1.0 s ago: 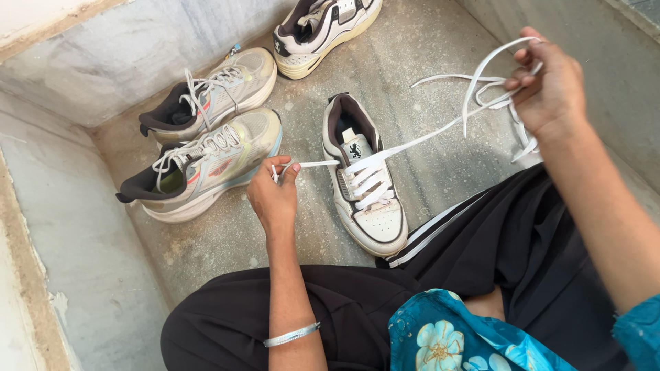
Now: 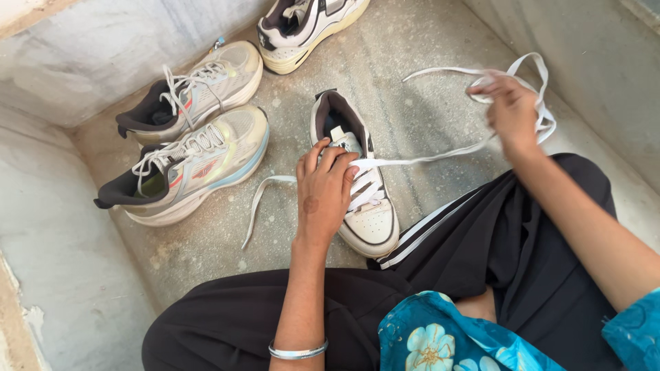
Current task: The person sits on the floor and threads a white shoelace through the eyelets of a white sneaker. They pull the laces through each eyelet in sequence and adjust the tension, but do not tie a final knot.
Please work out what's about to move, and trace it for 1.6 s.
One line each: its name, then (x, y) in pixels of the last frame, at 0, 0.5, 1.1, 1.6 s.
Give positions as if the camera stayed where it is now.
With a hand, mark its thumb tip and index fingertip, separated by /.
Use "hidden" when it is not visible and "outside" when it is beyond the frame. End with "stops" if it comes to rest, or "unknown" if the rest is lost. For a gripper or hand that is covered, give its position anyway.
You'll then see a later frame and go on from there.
white shoelace: (412, 161) (381, 157) (381, 153) (376, 148)
left hand: (358, 167)/(356, 155) (353, 158)/(354, 142) (359, 150)/(355, 138) (358, 146)/(354, 134)
right hand: (493, 89)/(487, 72) (394, 150)/(388, 135) (377, 153)/(377, 136) (381, 140)/(376, 130)

